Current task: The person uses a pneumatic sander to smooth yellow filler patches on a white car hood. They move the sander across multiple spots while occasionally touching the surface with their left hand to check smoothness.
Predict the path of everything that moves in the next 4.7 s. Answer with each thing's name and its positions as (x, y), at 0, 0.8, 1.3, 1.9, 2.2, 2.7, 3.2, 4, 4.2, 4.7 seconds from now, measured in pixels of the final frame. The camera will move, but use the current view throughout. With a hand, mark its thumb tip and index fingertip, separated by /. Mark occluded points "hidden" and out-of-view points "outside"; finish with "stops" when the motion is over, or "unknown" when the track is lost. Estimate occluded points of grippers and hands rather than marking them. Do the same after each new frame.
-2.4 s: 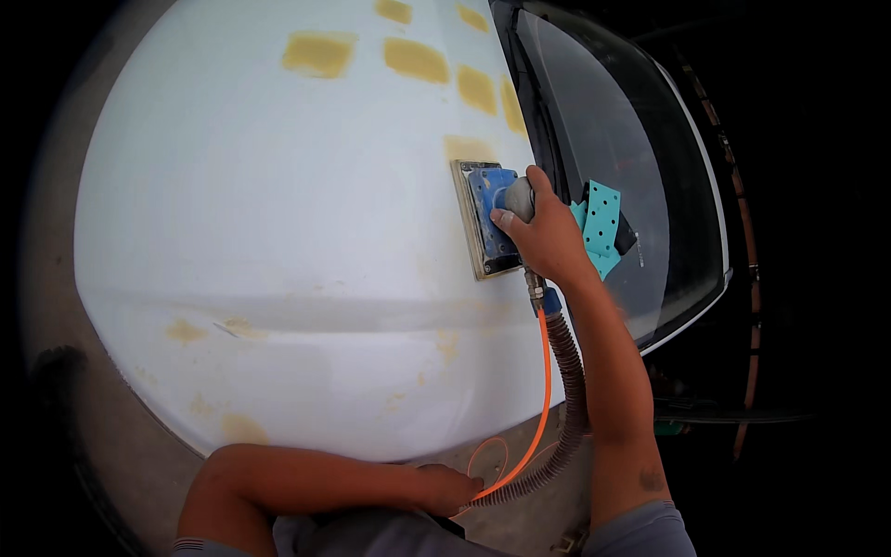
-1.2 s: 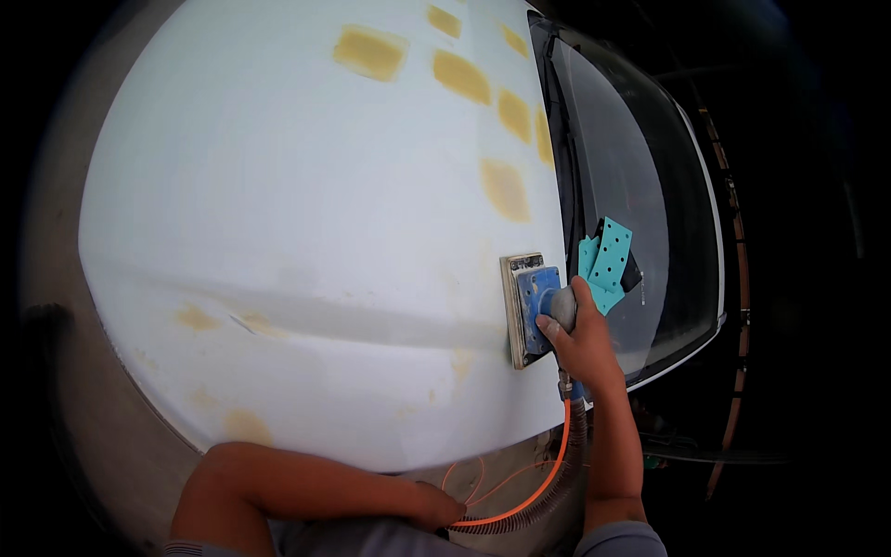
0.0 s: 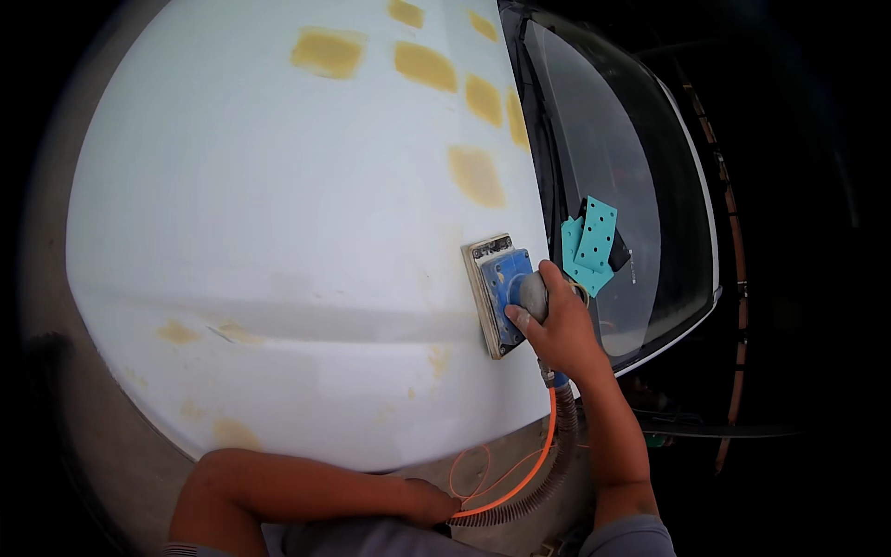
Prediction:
blue pneumatic sander: (503, 292) (510, 185) (502, 182) (495, 174) (482, 186) (499, 172) (496, 180) (500, 182) (488, 202) (499, 183)
corrugated hose with orange air line: (547, 482) (574, 412) (579, 409) (573, 406) (566, 414) (569, 399) (576, 401) (571, 405) (565, 423) (568, 399)
left hand: (438, 521)/(446, 508) (468, 492)/(482, 473) (479, 494)/(483, 477) (471, 496)/(495, 459) (468, 498)/(492, 466) (475, 483)/(487, 450) (475, 484)/(490, 452) (469, 485)/(487, 452) (462, 496)/(476, 466) (468, 494)/(484, 459)
right hand: (514, 304)/(543, 261) (510, 179)/(545, 146) (498, 172)/(539, 143) (492, 167)/(528, 137) (485, 186)/(521, 149) (499, 168)/(529, 138) (497, 179)/(528, 142) (500, 177)/(532, 146) (492, 202)/(524, 162) (501, 182)/(532, 143)

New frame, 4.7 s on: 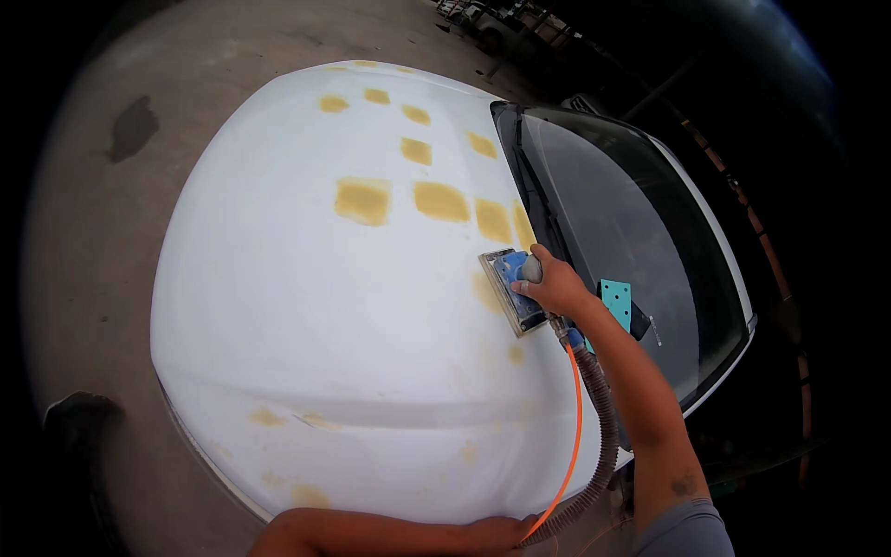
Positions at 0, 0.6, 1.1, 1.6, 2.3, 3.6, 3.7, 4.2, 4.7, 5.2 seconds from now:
blue pneumatic sander: (514, 288) (498, 293) (499, 288) (496, 263) (518, 287) (525, 289) (506, 298) (505, 294) (520, 282) (505, 289)
corrugated hose with orange air line: (606, 460) (610, 453) (610, 452) (609, 441) (618, 450) (619, 458) (616, 458) (611, 458) (616, 456) (612, 462)
left hand: (520, 556)/(534, 524) (525, 545)/(528, 518) (527, 556)/(540, 527) (538, 538)/(536, 515) (526, 551)/(537, 529) (525, 551)/(541, 526) (524, 555)/(539, 530) (525, 553)/(535, 533) (530, 546)/(536, 522) (521, 549)/(531, 524)
right hand: (514, 288)/(535, 248) (504, 298)/(520, 252) (498, 281)/(526, 244) (494, 253)/(520, 221) (519, 281)/(542, 249) (522, 282)/(546, 250) (507, 295)/(528, 256) (506, 290)/(528, 255) (519, 273)/(542, 240) (508, 286)/(529, 248)

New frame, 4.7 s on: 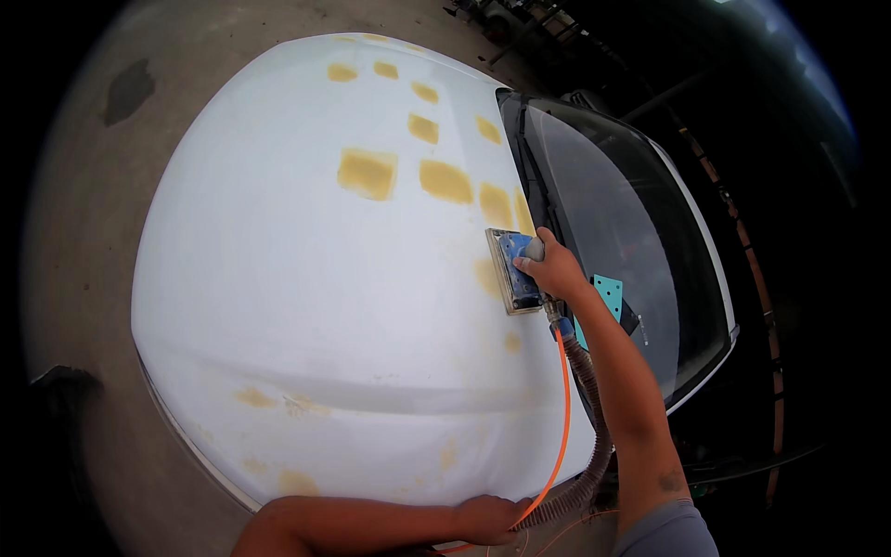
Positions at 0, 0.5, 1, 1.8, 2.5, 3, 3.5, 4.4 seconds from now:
blue pneumatic sander: (517, 269) (501, 275) (497, 276) (510, 235) (508, 247) (510, 261) (499, 285) (510, 283)
corrugated hose with orange air line: (601, 448) (598, 455) (592, 455) (586, 430) (594, 431) (598, 438) (600, 451) (600, 456)
left hand: (516, 535)/(521, 511) (506, 538)/(516, 513) (510, 541)/(515, 512) (529, 521)/(517, 497) (522, 529)/(527, 501) (517, 536)/(530, 507) (511, 551)/(526, 533) (508, 555)/(527, 532)
right hand: (518, 261)/(541, 229) (506, 272)/(528, 236) (499, 270)/(526, 234) (510, 219)/(536, 202) (511, 237)/(536, 212) (511, 252)/(537, 224) (506, 280)/(530, 246) (513, 277)/(537, 245)

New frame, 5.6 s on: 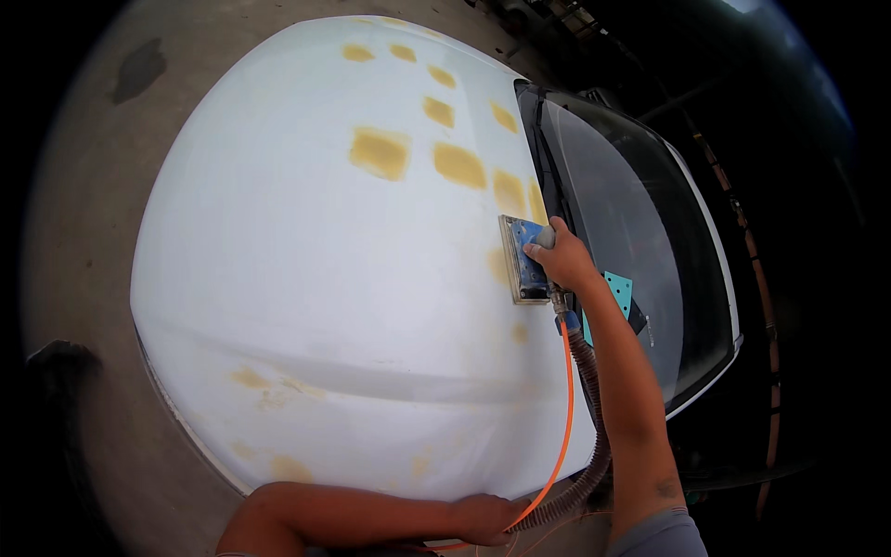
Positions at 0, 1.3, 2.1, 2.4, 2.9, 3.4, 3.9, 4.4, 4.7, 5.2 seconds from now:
blue pneumatic sander: (528, 259) (494, 263) (496, 250) (475, 248) (476, 262) (486, 217) (490, 220) (483, 203) (502, 231) (482, 237)
corrugated hose with orange air line: (600, 446) (411, 437) (421, 463) (406, 480) (418, 484) (391, 460) (394, 461) (367, 416) (414, 444) (409, 456)
left hand: (505, 535)/(526, 504) (523, 268)/(508, 212) (511, 249)/(501, 211) (487, 249)/(481, 211) (488, 262)/(481, 223) (501, 219)/(491, 184) (506, 219)/(498, 185) (512, 195)/(492, 165) (522, 228)/(508, 198) (495, 235)/(489, 203)
right hand: (527, 247)/(555, 220) (523, 203)/(503, 220) (545, 333)/(553, 324) stops

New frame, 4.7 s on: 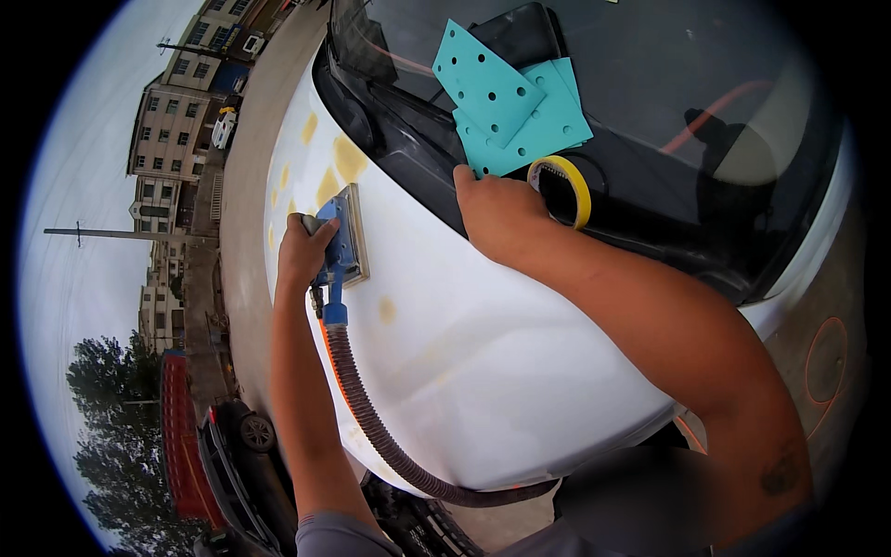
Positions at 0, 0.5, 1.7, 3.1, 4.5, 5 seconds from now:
blue pneumatic sander: (338, 238) (333, 269) (327, 298) (326, 302) (329, 333) (329, 318)
corrugated hose with orange air line: (386, 446) (373, 457) (383, 471) (387, 469) (387, 488) (390, 486)
left hand: (335, 220)/(310, 228) (328, 262)/(305, 260) (325, 285)/(302, 289) (328, 292)/(304, 293) (328, 326)/(306, 324) (328, 310)/(306, 310)

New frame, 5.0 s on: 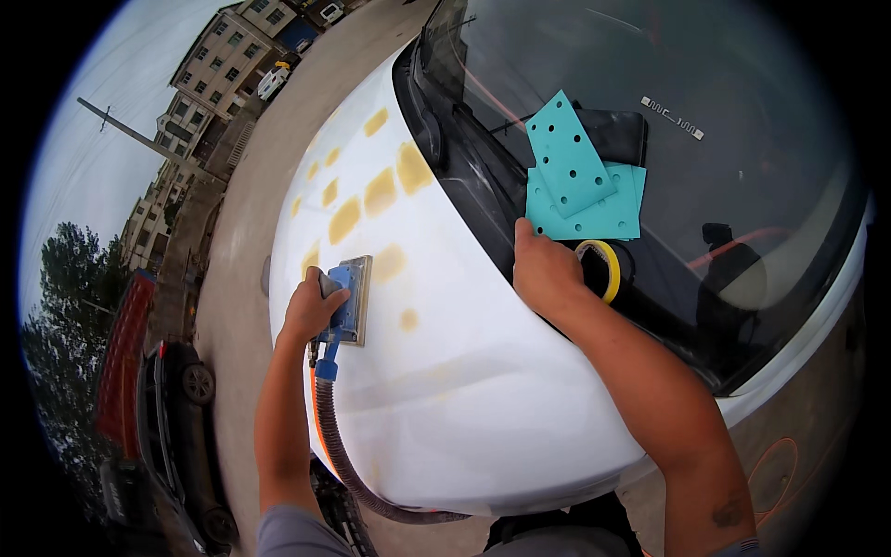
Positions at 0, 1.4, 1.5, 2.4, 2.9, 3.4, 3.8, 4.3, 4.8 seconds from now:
blue pneumatic sander: (345, 299) (361, 273) (373, 280) (354, 271) (360, 270) (354, 261) (393, 233) (382, 240) (362, 261)
corrugated hose with orange air line: (349, 475) (339, 459) (343, 461) (333, 453) (332, 452) (338, 449) (362, 432) (363, 441) (350, 446)
left hand: (348, 292)/(326, 284) (362, 269)/(340, 252) (374, 278)/(351, 256) (359, 266)/(338, 248) (361, 267)/(341, 248) (358, 249)/(335, 240) (396, 213)/(366, 209) (383, 225)/(353, 223) (365, 245)/(340, 241)

